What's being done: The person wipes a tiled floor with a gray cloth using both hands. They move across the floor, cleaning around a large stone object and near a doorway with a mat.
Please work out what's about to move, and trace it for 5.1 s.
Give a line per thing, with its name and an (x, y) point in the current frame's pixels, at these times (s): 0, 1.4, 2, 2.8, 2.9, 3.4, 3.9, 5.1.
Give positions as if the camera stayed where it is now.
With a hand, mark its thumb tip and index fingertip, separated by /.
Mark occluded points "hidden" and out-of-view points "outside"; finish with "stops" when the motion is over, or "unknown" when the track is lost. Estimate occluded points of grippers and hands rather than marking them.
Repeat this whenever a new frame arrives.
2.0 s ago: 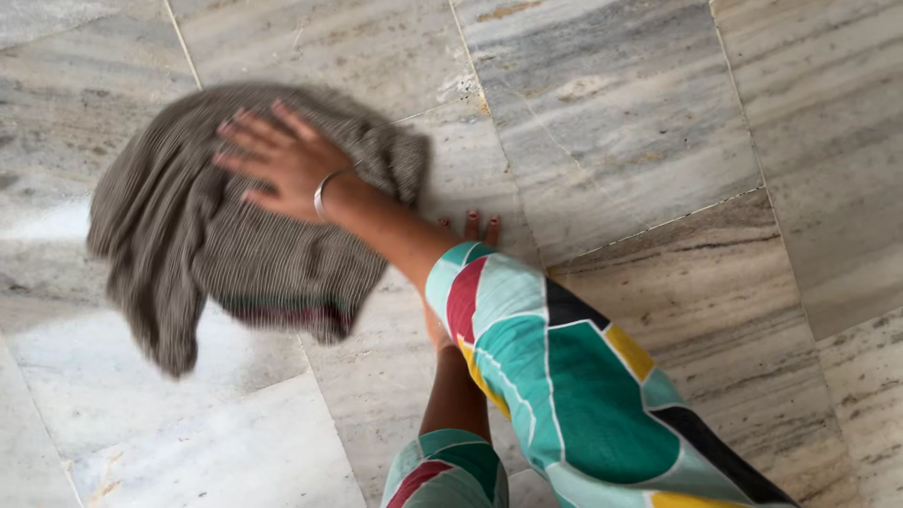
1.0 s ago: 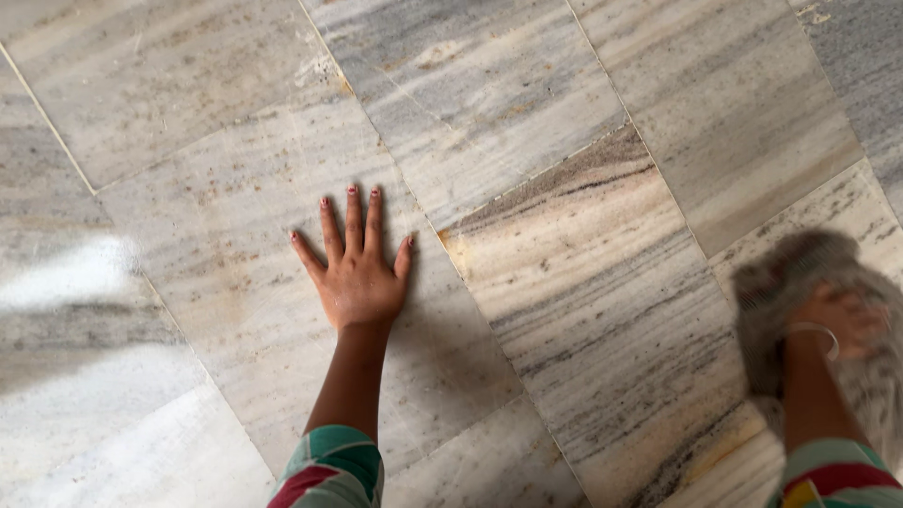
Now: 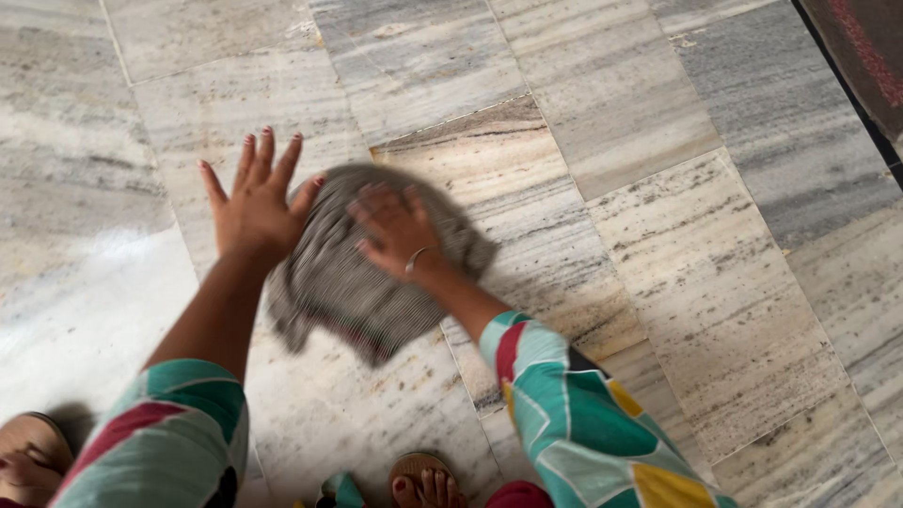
gray knitted cloth with red and green stripe: (374, 261) outside (282, 376) outside outside outside (359, 234) (191, 420)
left hand: (316, 175)/(289, 132) outside outside outside outside outside outside outside
right hand: (363, 247)/(358, 205) outside (285, 352)/(286, 312) outside outside outside (357, 254)/(383, 222) (205, 412)/(188, 376)

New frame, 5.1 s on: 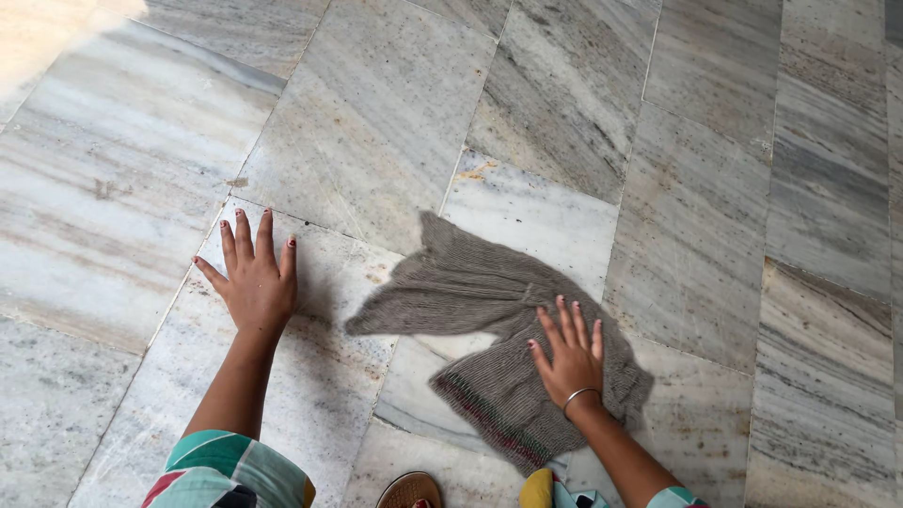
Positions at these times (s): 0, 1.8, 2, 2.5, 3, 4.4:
gray knitted cloth with red and green stripe: (515, 339) (790, 298) (822, 436) (626, 322) (410, 285) outside
left hand: (292, 243)/(268, 212) (476, 205)/(447, 173) (567, 252)/(569, 211) (568, 249)/(568, 208) (603, 253)/(594, 219) outside/(800, 492)
right hand: (533, 342)/(540, 308) (792, 324)/(816, 317) (817, 455)/(841, 469) (560, 333)/(584, 298) (423, 398)/(411, 356) (853, 458)/(890, 454)

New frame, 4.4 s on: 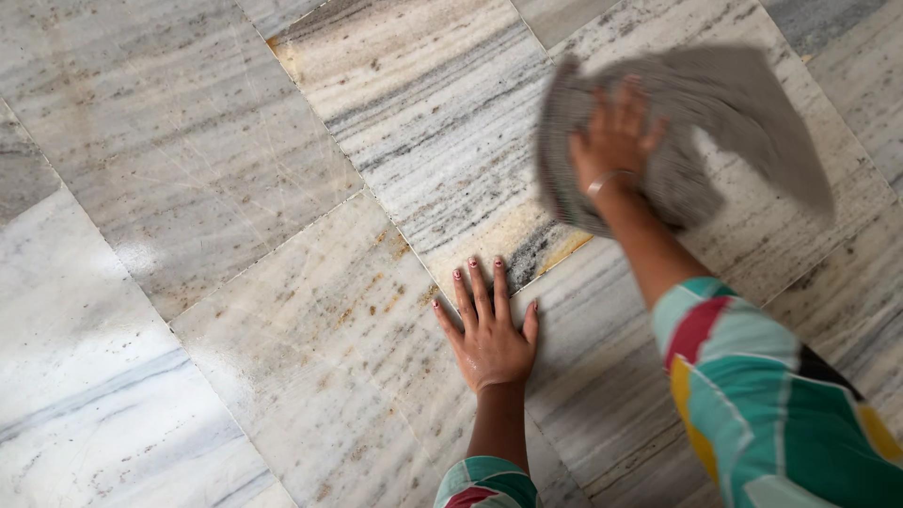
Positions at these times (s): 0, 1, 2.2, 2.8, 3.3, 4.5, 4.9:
gray knitted cloth with red and green stripe: (656, 127) (604, 84) (489, 234) (658, 432) outside outside outside
left hand: (533, 301)/(495, 256) (531, 307)/(495, 262) (516, 315)/(465, 275) (631, 425)/(603, 385) (876, 444)/(854, 410) (813, 276)/(857, 233) outside/(889, 349)
right hand: (577, 129)/(604, 85) (625, 78)/(645, 36) (474, 314)/(477, 258) (698, 434)/(703, 387) outside outside outside

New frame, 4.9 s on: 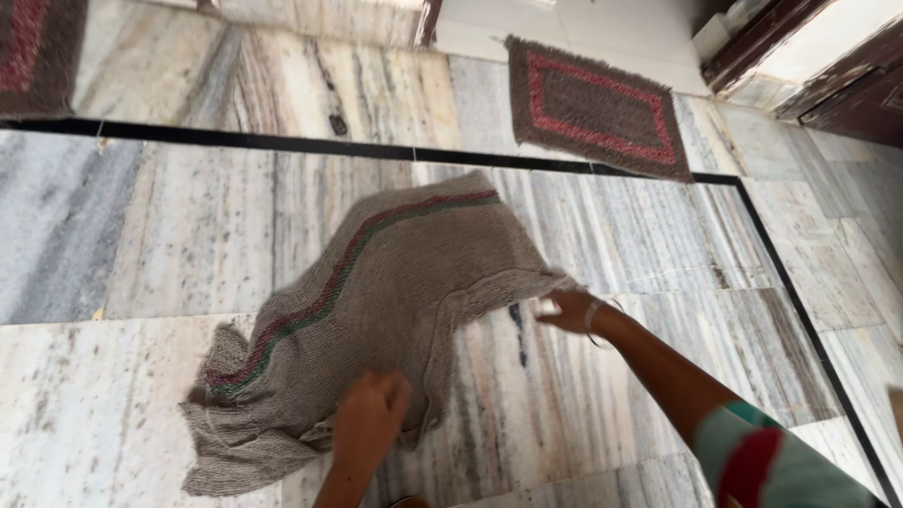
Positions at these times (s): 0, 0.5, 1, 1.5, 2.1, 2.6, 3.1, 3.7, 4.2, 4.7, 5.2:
gray knitted cloth with red and green stripe: (374, 325) (364, 322) (284, 317) (509, 211) (602, 170) (577, 102) (601, 154) (536, 118) (480, 103) (476, 148) (535, 219)
brown doormat with red border: (600, 110) (600, 110) (600, 110) (600, 110) (585, 99) (469, 45) (544, 79) stops
left hand: (403, 391)/(397, 388) (323, 381)/(301, 356) (296, 346)/(262, 330) (487, 231)/(473, 200) (598, 152)/(590, 134) (573, 80)/(567, 64) (592, 168)/(584, 146) (536, 111)/(523, 85) (468, 94)/(451, 68) (466, 165)/(462, 127) (519, 242)/(503, 206)
right hand: (534, 319)/(538, 299) (393, 265)/(431, 241) (328, 325)/(298, 309) (561, 203)/(567, 180) (618, 155)/(635, 159) (608, 89)/(613, 90) (619, 175)/(624, 158) (545, 131)/(560, 105) (510, 112)/(514, 91) (509, 188)/(496, 162) (590, 226)/(580, 199)

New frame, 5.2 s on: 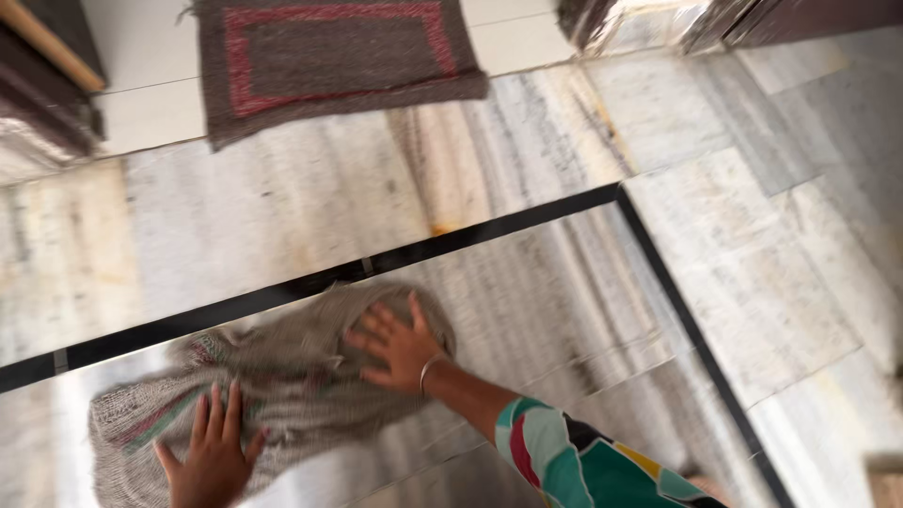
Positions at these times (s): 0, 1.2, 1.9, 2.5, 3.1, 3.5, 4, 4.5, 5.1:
gray knitted cloth with red and green stripe: (275, 395) (639, 131) (674, 188) (767, 388) (617, 235) (472, 334) (594, 339) (559, 363) outside
left hand: (271, 423)/(240, 378) (632, 142)/(614, 113) (669, 182)/(658, 150) (751, 392)/(757, 353) (615, 244)/(614, 206) (469, 371)/(450, 330) (605, 370)/(590, 331) (516, 370)/(502, 330) outside

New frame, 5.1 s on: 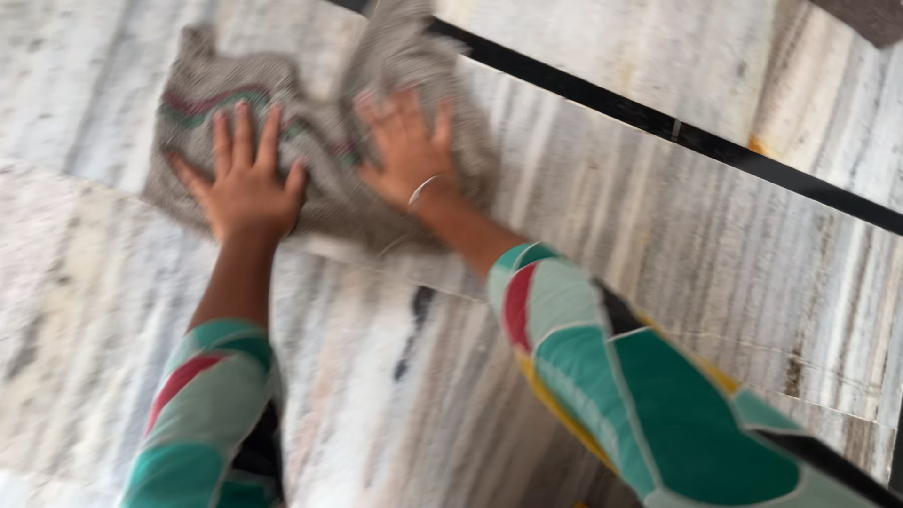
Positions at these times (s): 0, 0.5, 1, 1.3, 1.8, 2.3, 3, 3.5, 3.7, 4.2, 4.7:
gray knitted cloth with red and green stripe: (325, 148) (342, 372) (281, 196) (133, 78) outside outside (368, 121) (392, 153) (218, 112) outside outside
left hand: (306, 165)/(282, 112) (303, 414)/(293, 351) (205, 219)/(179, 157) (111, 103)/(30, 71) (86, 161)/outside (17, 47)/outside (335, 138)/(293, 90) (335, 157)/(305, 98) (146, 111)/(92, 57) outside outside
right hand: (367, 173)/(371, 104) (421, 361)/(455, 313) (347, 109)/(393, 59) outside outside outside (480, 78)/(490, 30) (459, 166)/(474, 109) (307, 103)/(305, 44) outside (82, 457)/(72, 412)

